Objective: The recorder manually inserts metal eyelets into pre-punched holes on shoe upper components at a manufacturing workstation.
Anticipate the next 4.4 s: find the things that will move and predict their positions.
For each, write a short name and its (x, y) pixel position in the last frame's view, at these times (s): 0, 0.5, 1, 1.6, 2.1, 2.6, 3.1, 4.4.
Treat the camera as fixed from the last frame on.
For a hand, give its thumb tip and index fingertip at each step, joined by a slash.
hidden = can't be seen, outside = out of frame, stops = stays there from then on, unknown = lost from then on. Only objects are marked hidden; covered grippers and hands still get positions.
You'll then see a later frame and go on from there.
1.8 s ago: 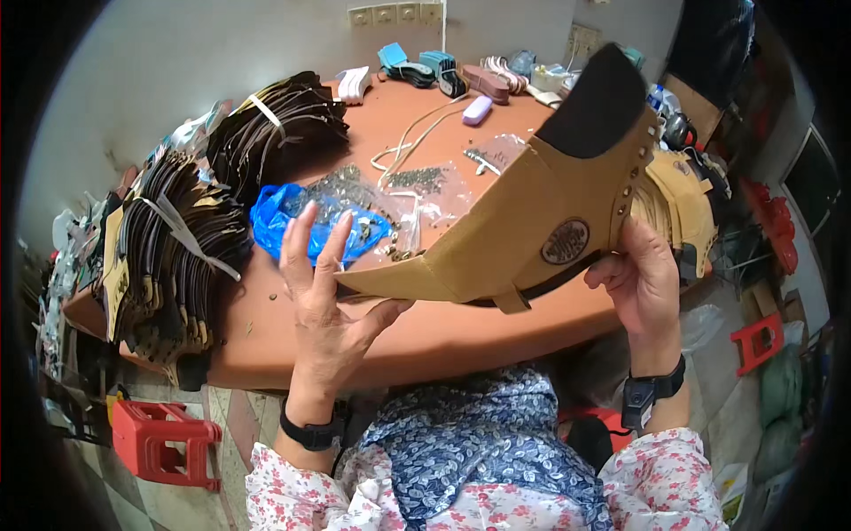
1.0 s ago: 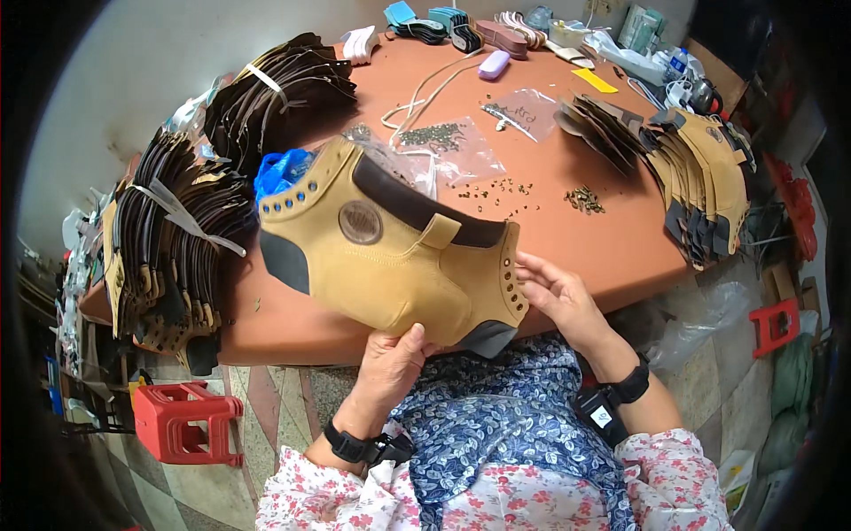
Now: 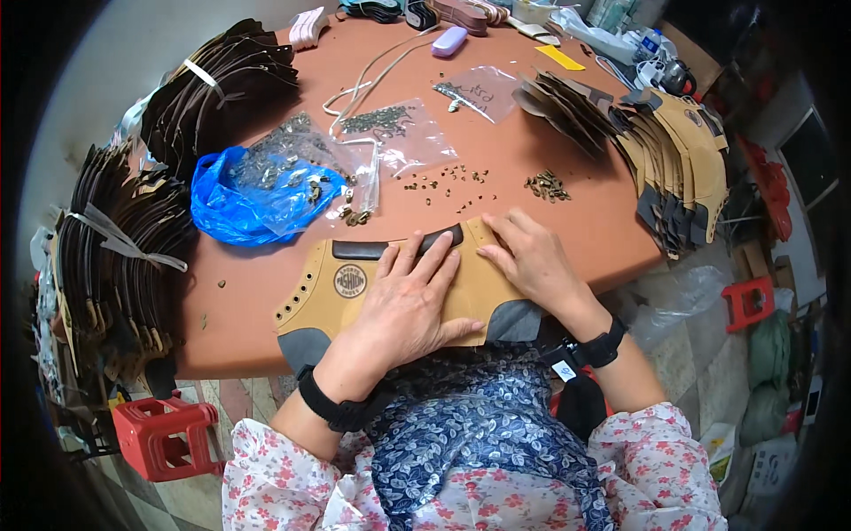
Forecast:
brass hook eyelet: hidden hidden hidden hidden (532, 218) (473, 225) stops
left hand: (476, 325)/(452, 252) (483, 320)/(463, 251) (481, 321)/(461, 251) (484, 321)/(464, 250) (482, 319)/(462, 249) (485, 319)/(465, 248) (485, 319)/(466, 247) (476, 281)/(470, 231)
right hand: (484, 252)/(486, 221) (494, 263)/(494, 238) (542, 200)/(545, 192) (536, 210)/(540, 210) (539, 216)/(536, 211) (487, 228)/(490, 225) (488, 242)/(484, 232) (489, 248)/(481, 232)

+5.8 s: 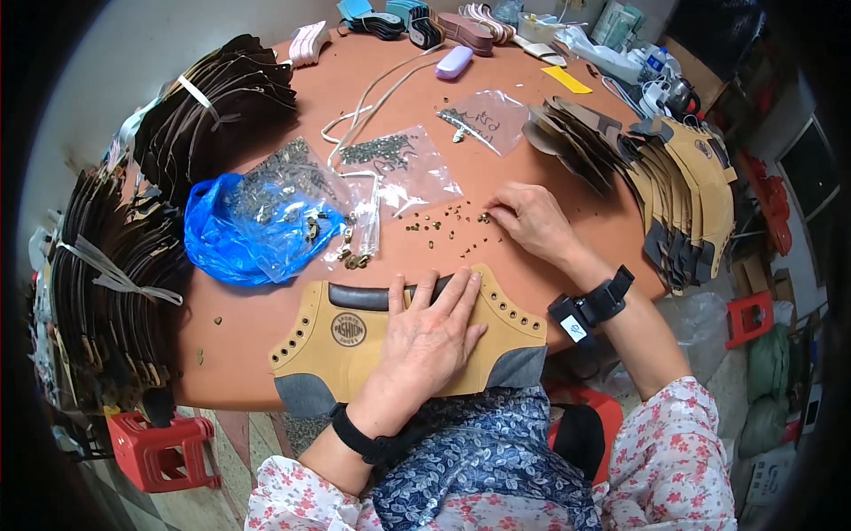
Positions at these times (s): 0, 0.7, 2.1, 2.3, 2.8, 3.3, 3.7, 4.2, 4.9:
small metal rivet: (485, 216) (498, 223) (496, 231) (495, 231) (488, 250) (479, 271) stops
right hand: (492, 210)/(489, 204) (506, 220)/(507, 214) (504, 232)/(503, 226) (501, 232)/(502, 228) (500, 226)/(500, 224) (484, 275)/(491, 270) stops

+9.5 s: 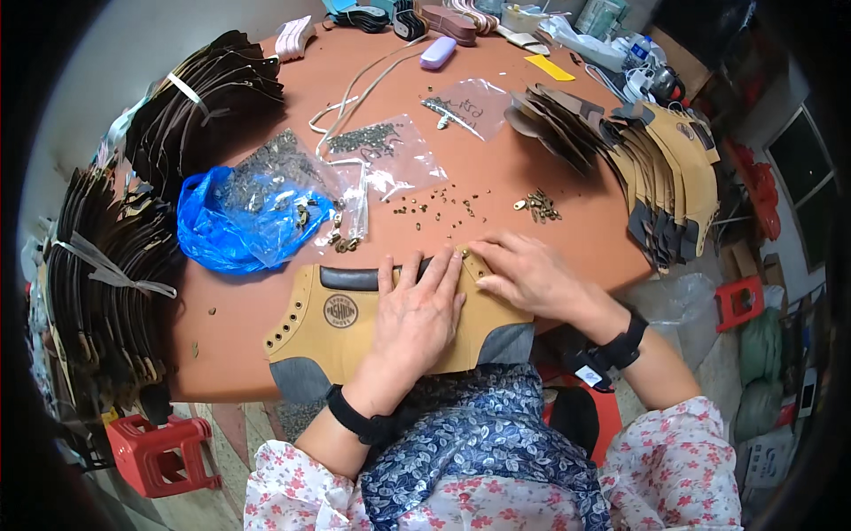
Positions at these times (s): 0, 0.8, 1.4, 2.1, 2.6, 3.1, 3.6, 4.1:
brass hook eyelet: (520, 204) (520, 204) (521, 205) (517, 238) (513, 267) (512, 273) (468, 276) (475, 264)
left hand: (455, 295)/(454, 254) (451, 290)/(456, 252) (447, 290)/(452, 254) (452, 292)/(455, 256) (451, 295)/(455, 260) (462, 315)/(456, 280) (457, 313)/(456, 275) (459, 311)/(459, 266)
right hand: (478, 279)/(473, 243) (466, 291)/(470, 252) (535, 216)/(534, 206) (510, 256)/(513, 253) (514, 278)/(514, 261) (514, 273)/(519, 268) (476, 269)/(480, 266) (481, 262)/(482, 257)

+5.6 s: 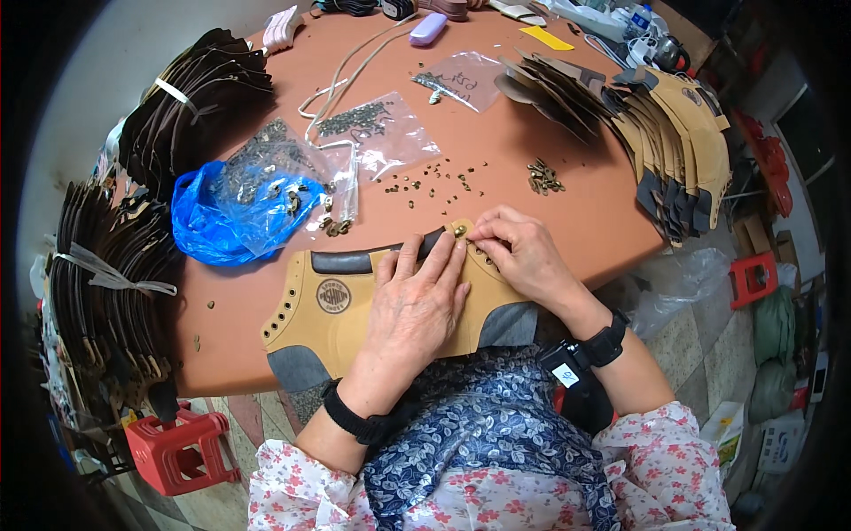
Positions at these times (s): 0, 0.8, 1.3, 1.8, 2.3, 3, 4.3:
right hand: (480, 240)/(473, 232) (471, 178)/(475, 174) (475, 174)/(479, 171) (477, 183)/(481, 177) (481, 178)/(480, 176) (478, 183)/(481, 179) (478, 242)/(485, 236)

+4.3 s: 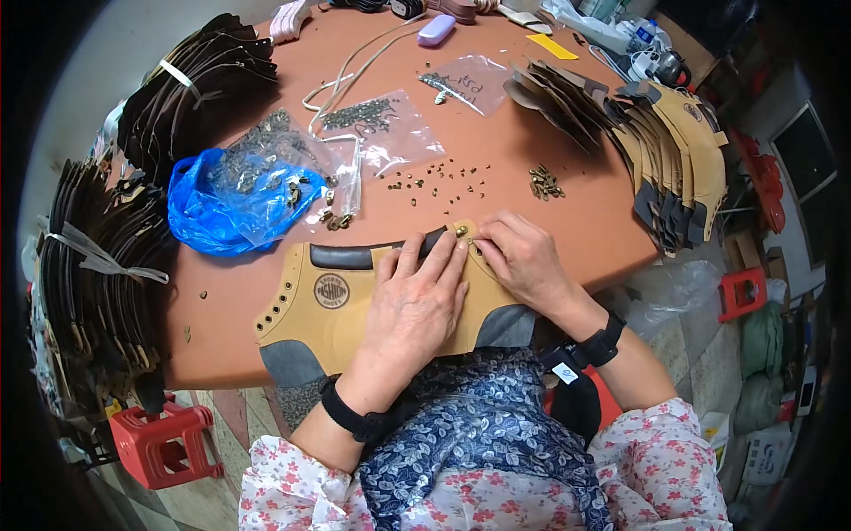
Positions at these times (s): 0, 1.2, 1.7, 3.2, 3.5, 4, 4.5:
right hand: (478, 243)/(485, 238) (486, 249)/(480, 238) (479, 242)/(476, 235) (474, 242)/(472, 235) (473, 241)/(471, 235) (461, 247)/(471, 236) (468, 240)/(474, 234)

